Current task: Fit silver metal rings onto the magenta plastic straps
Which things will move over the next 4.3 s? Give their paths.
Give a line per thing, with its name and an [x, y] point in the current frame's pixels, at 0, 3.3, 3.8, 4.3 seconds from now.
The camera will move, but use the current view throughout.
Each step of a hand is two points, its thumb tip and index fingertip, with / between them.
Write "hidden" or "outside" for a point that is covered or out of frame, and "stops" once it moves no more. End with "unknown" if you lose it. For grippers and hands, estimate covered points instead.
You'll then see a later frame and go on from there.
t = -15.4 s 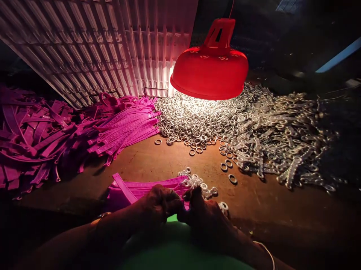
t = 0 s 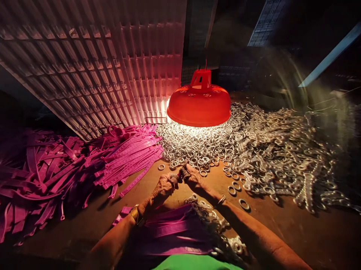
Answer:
magenta plastic strap: hidden [167, 179] [163, 175] [159, 169]

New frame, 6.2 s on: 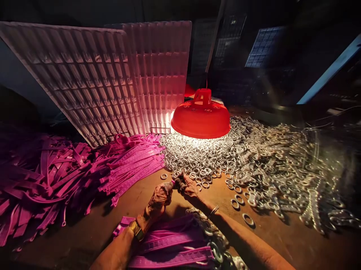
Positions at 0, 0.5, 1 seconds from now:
magenta plastic strap: [169, 187] [175, 190] [141, 225]
left hand: [174, 183]/[171, 194] [180, 187]/[177, 194] [200, 232]/[183, 250]
right hand: [176, 183]/[175, 183] [178, 184]/[178, 187] [196, 251]/[194, 242]

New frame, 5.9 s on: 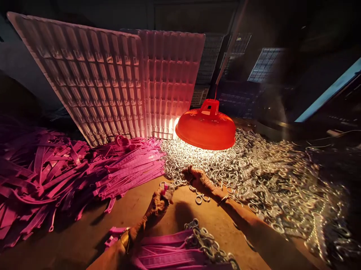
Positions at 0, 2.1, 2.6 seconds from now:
magenta plastic strap: [164, 191] [172, 195] [176, 204]
silver metal ring: hidden [177, 193] [180, 202]
left hand: [174, 188]/[173, 193] [175, 199]/[170, 207] [181, 204]/[176, 213]
right hand: [184, 172]/[183, 177] [177, 194]/[175, 193] [181, 203]/[183, 204]

